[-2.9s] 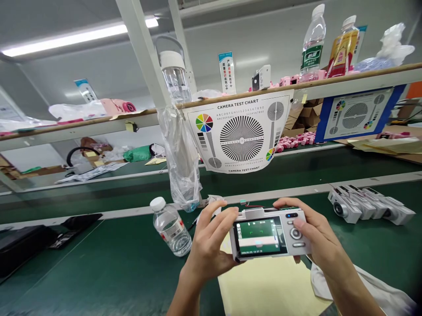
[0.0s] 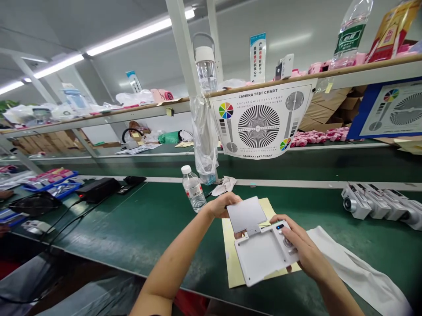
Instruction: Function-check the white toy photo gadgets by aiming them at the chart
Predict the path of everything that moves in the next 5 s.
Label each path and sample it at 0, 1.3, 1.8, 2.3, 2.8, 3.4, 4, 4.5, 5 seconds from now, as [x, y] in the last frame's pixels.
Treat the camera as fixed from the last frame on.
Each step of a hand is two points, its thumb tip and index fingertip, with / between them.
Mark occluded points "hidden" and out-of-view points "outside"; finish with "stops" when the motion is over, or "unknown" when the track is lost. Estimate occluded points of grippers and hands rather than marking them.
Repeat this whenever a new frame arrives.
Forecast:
white toy camera with flip screen: [265, 248] [262, 256] [263, 253] [262, 244] [266, 247] [270, 251] [269, 258] [269, 262] [268, 257]
left hand: [250, 195]/[245, 191] [247, 279]/[236, 233] [245, 292]/[237, 229] [246, 232]/[248, 228] [250, 255]/[254, 223] [249, 278]/[246, 225] [248, 290]/[243, 232] [244, 290]/[241, 231] [240, 291]/[239, 228]
right hand: [278, 222]/[269, 222] [293, 247]/[277, 232] [300, 242]/[281, 235] [286, 235]/[273, 229] [290, 237]/[276, 233] [300, 235]/[286, 230] [307, 247]/[289, 238] [308, 258]/[287, 242] [291, 254]/[280, 234]

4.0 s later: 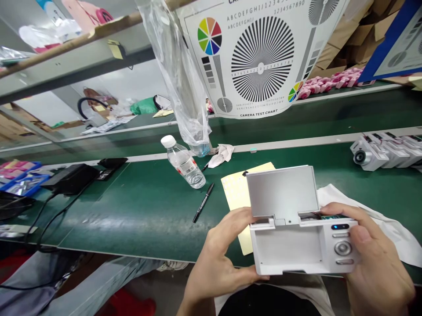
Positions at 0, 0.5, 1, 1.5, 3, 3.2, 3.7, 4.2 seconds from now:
white toy camera with flip screen: [302, 243] [302, 248] [298, 240] [338, 226] [249, 223] [256, 211] [272, 212] [316, 262]
left hand: [279, 284]/[264, 217] [273, 283]/[261, 216] [270, 288]/[257, 212] [265, 265]/[245, 210] [228, 259]/[250, 209] [243, 244]/[230, 196] [252, 222]/[243, 193] [278, 280]/[290, 227]
right hand: [349, 222]/[324, 214] [353, 236]/[322, 219] [322, 229]/[307, 208] [294, 182]/[280, 186] [253, 192]/[248, 197] [270, 187]/[263, 191] [306, 192]/[289, 188] [420, 239]/[401, 226]

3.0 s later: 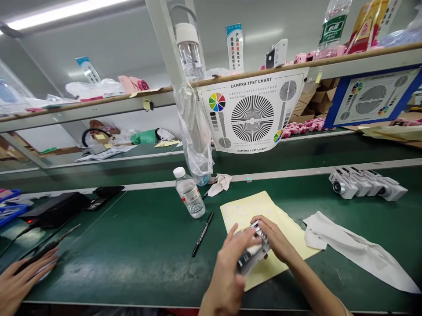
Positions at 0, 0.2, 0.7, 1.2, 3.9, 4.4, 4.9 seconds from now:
white toy camera with flip screen: [253, 248] [257, 238] [271, 234] [302, 255] [324, 217] hidden hidden
left hand: [239, 278]/[253, 232] [249, 266]/[235, 221] [255, 246]/[247, 217] [282, 288]/[281, 225] unknown
right hand: [253, 219]/[249, 224] [268, 213]/[262, 217] [296, 214]/[283, 211] [352, 232]/[336, 223] [413, 207]/[388, 183] unknown

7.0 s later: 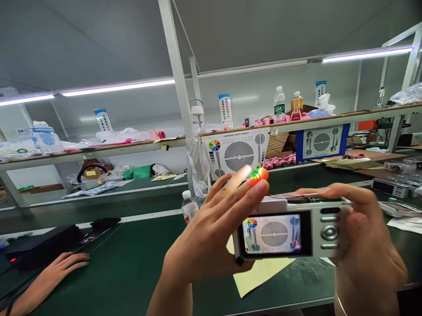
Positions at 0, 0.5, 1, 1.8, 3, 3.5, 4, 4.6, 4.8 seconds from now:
white toy camera with flip screen: [291, 231] [254, 197] [250, 193] [250, 193] [249, 193] [250, 193] stops
left hand: [253, 234]/[265, 178] [243, 209]/[243, 187] [242, 203]/[240, 184] [242, 203]/[239, 184] [241, 204]/[239, 184] [241, 205]/[239, 185] [243, 205]/[241, 185] stops

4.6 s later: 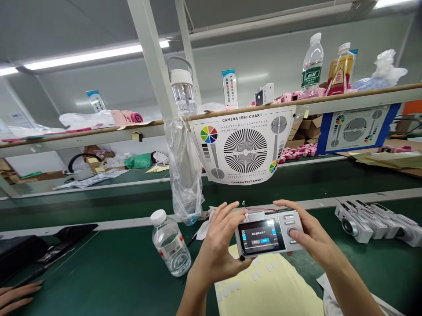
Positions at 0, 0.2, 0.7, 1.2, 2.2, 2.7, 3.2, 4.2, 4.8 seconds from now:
white toy camera with flip screen: [270, 233] [270, 233] [269, 233] [269, 235] [272, 243] [297, 253] [289, 265] [276, 240] [279, 245]
left hand: [253, 249]/[249, 217] [256, 250]/[250, 217] [254, 247]/[250, 216] [254, 251]/[248, 217] [254, 260]/[247, 220] [243, 249]/[249, 260] [263, 284]/[254, 227] [270, 278]/[246, 232] [243, 247]/[245, 229]
right hand: [283, 225]/[274, 205] [281, 226]/[274, 204] [284, 225]/[273, 204] [285, 227]/[273, 205] [300, 219]/[278, 212] [354, 278]/[325, 244] outside/[303, 217] [308, 246]/[283, 200] [313, 241]/[296, 220]

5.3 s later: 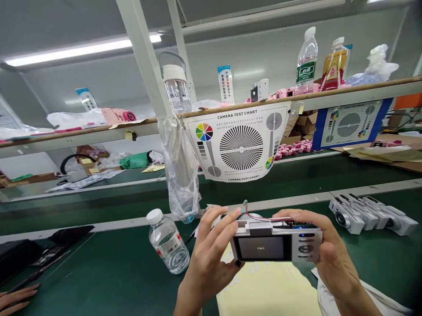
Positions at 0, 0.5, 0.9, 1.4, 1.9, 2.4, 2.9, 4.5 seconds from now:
white toy camera with flip screen: [277, 242] [289, 252] [272, 237] [275, 243] [279, 241] [274, 235] [254, 215] [266, 252]
left hand: [243, 243]/[241, 223] [244, 257]/[246, 252] [254, 274]/[237, 228] [249, 280]/[230, 221] [259, 278]/[239, 222] [261, 267]/[241, 225] [248, 239]/[225, 212] [236, 288]/[226, 217]
right hand: [322, 238]/[291, 217] [356, 255]/[314, 230] [310, 252]/[289, 196] [313, 256]/[292, 198] [313, 249]/[290, 201] [308, 238]/[283, 196] [286, 210]/[286, 200] unknown

